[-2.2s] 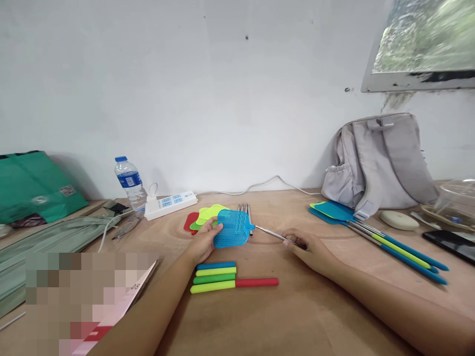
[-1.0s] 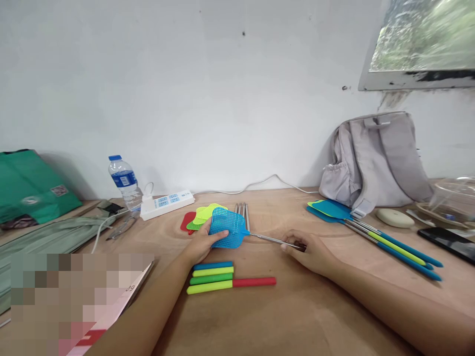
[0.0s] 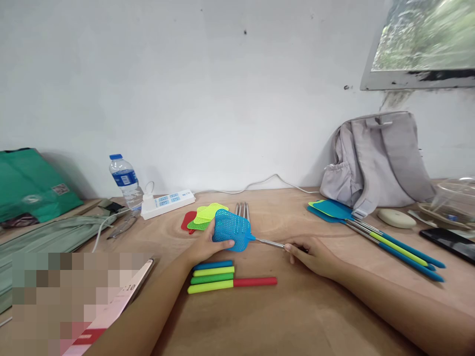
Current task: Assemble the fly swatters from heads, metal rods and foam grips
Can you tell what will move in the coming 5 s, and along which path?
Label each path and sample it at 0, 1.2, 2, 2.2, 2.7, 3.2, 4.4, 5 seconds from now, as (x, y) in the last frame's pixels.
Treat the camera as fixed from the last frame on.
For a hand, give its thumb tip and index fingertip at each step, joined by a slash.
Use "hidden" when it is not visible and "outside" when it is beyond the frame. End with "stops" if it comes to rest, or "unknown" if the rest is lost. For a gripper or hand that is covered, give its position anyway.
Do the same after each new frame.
blue swatter head: (232, 230) (231, 232) (231, 221) (252, 191) (284, 182) (345, 200) (361, 234) (356, 229)
telescopic metal rod: (278, 245) (278, 247) (277, 240) (283, 224) (302, 226) (300, 224) (287, 235) (290, 234)
blue foam grip: (214, 264) (214, 264) (214, 264) (214, 264) (219, 264) (220, 265) (249, 238) (256, 237)
left hand: (235, 242)/(227, 213) (233, 246)/(229, 227) (224, 238)/(211, 235) (207, 255)/(207, 255) (200, 267)/(211, 267) (202, 266)/(212, 264) (239, 245)/(246, 244) (246, 241)/(256, 237)
right hand: (286, 246)/(293, 264) (285, 255)/(282, 252) (285, 246)/(284, 252) (292, 231)/(289, 240) (300, 218)/(295, 221) (297, 221)/(301, 222) (305, 220)/(296, 232) (305, 219)/(300, 229)

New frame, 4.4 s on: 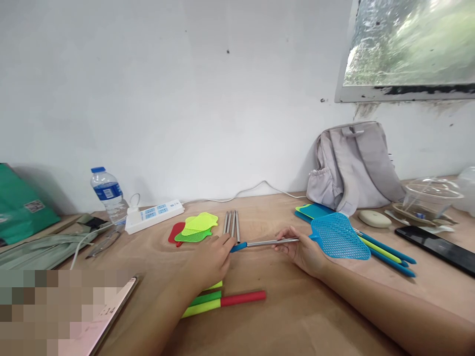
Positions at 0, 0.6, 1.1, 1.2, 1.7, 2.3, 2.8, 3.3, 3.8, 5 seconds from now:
blue swatter head: (339, 237) (335, 233) (340, 240) (350, 254) (362, 273) (351, 227) (291, 191) (329, 218) (315, 226) (281, 169)
telescopic metal rod: (273, 242) (276, 242) (283, 249) (292, 256) (309, 278) (292, 250) (240, 202) (268, 228) (264, 234) (258, 197)
blue foam grip: (236, 248) (242, 247) (250, 256) (256, 259) (279, 285) (271, 262) (201, 213) (219, 236) (223, 240) (240, 219)
left hand: (227, 256)/(234, 254) (233, 252)/(243, 247) (249, 260)/(257, 255) (259, 264)/(265, 262) (281, 293)/(279, 295) (266, 267)/(262, 270) (203, 219)/(206, 216) (228, 243)/(228, 239) (232, 244)/(231, 244) (234, 223)/(239, 226)
right hand: (290, 227)/(282, 239) (290, 226)/(286, 236) (292, 237)/(285, 247) (296, 247)/(287, 262) (307, 269)/(315, 300) (291, 237)/(301, 263) (324, 209)/(332, 204) (319, 219)/(308, 211) (303, 225)/(302, 220) (280, 246)/(264, 234)

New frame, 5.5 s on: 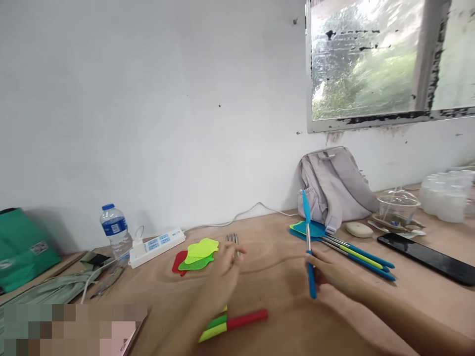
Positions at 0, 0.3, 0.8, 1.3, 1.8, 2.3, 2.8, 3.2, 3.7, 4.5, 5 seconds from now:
blue swatter head: (306, 206) (293, 215) (306, 226) (303, 227) stops
telescopic metal rod: (309, 238) (318, 231) (331, 239) (327, 241) stops
blue foam grip: (312, 277) (342, 243) (352, 247) (347, 252) (347, 252) (359, 259) stops
telescopic metal rod: (237, 242) (237, 242) (237, 242) (237, 242) (237, 242) (237, 242) (236, 249) (256, 258) (274, 255) (289, 268) (293, 274)
yellow foam grip: (222, 310) (222, 310) (222, 310) (222, 310) (222, 310) (222, 310) (222, 310) (216, 311) (226, 292) (257, 276) (269, 286)
left hand: (239, 255)/(246, 256) (203, 253)/(206, 249) (195, 263)/(197, 258) (194, 263)/(195, 261) (194, 269)/(200, 261) (196, 271)/(203, 260) (213, 281)/(224, 281) (204, 315)/(216, 315) (222, 297)/(227, 297) (245, 290)/(257, 277) (261, 295)/(271, 283)
right hand: (302, 256)/(309, 264) (331, 242)/(331, 242) (343, 249)/(344, 249) (339, 252)/(333, 248) (339, 251)/(333, 247) (310, 268)/(301, 266) (238, 263)/(236, 255) (265, 266)/(270, 266) (277, 258)/(277, 263) (285, 269)/(282, 269) (279, 273)/(272, 279)

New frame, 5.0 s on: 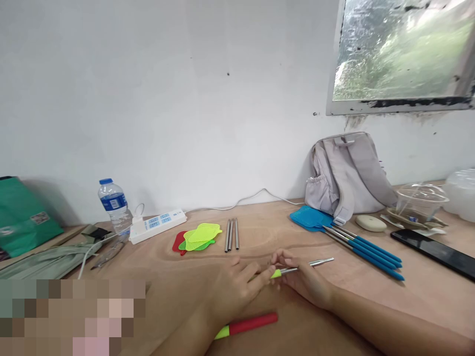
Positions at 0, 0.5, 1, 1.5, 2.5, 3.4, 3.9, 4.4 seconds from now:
telescopic metal rod: (306, 265) (312, 278) (294, 257) (281, 266) (295, 255) (297, 250) stops
yellow foam grip: (275, 274) (287, 287) (270, 274) (270, 273) (281, 240) (289, 229) stops
red foam grip: (253, 322) (253, 322) (253, 322) (253, 322) (253, 322) (219, 279) (217, 304) (221, 291)
green foam grip: (205, 308) (205, 308) (205, 308) (205, 308) (205, 308) (205, 308) (208, 324) (219, 301)
yellow foam grip: (222, 332) (222, 332) (222, 332) (222, 332) (222, 332) (222, 332) (205, 337) (218, 309)
left hand: (264, 281)/(275, 270) (285, 296)/(290, 285) (269, 278)/(277, 271) (267, 278)/(271, 275) (252, 254)/(256, 261) (210, 288)/(210, 290) outside/(211, 306) (196, 320)/(210, 305)
right hand: (284, 261)/(277, 266) (281, 277)/(282, 289) (285, 262)/(283, 258) (287, 270)/(285, 272) (285, 260)/(294, 267) (284, 256)/(297, 260) stops

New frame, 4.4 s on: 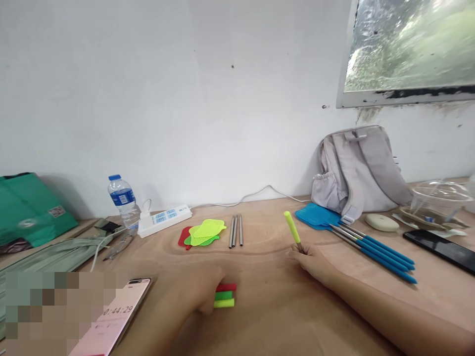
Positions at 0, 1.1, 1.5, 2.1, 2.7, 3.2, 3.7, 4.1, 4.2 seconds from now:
telescopic metal rod: (301, 248) (301, 249) (304, 249) (302, 242) (299, 244) (293, 245) (291, 247) (290, 252) (290, 253)
yellow foam grip: (292, 227) (291, 228) (303, 224) (329, 226) (314, 218) (334, 246) (330, 248) stops
yellow swatter head: (210, 227) (210, 227) (211, 227) (209, 233) (223, 222) (241, 252) (241, 266) (243, 270) (243, 271)
red foam grip: (224, 288) (221, 284) (214, 287) stops
green foam grip: (222, 296) (220, 291) (211, 294) stops
left hand: (200, 314)/(214, 299) (198, 298)/(212, 279) (203, 242)/(208, 228) (207, 244)/(213, 236) (215, 224)/(211, 217) (238, 236)/(238, 233) (243, 247)/(239, 242) stops
right hand: (288, 254)/(303, 259) (284, 252)/(302, 258) (293, 243)/(305, 257) (300, 233)/(298, 242) (290, 238)/(297, 239) (310, 231)/(298, 243) (302, 244)/(300, 245) (300, 246)/(298, 248) (300, 247)/(298, 250)

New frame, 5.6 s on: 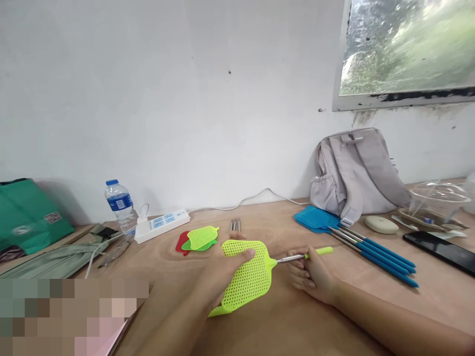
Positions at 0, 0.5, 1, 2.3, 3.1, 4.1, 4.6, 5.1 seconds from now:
telescopic metal rod: (292, 258) (284, 253) (277, 260) (247, 249) (255, 274) (247, 258) (255, 252) (265, 240)
yellow foam grip: (321, 251) (320, 251) (322, 255) (325, 229) (370, 263) (394, 235) (384, 232) (387, 232)
yellow swatter head: (246, 274) (236, 248) (213, 262) (103, 295) (65, 299) outside outside (72, 258)
left hand: (256, 249)/(245, 242) (259, 266)/(268, 251) (254, 263)/(256, 270) (201, 267)/(203, 264) (205, 281)/(187, 291) (151, 270)/(134, 284) (143, 267)/(133, 276) (141, 265)/(139, 256)
right hand: (294, 250)/(303, 266) (291, 248)/(297, 264) (291, 254)/(294, 269) (305, 264)/(308, 272) (317, 267)/(324, 275) (346, 243)/(355, 248) (353, 241)/(361, 242) (369, 229)/(371, 231)

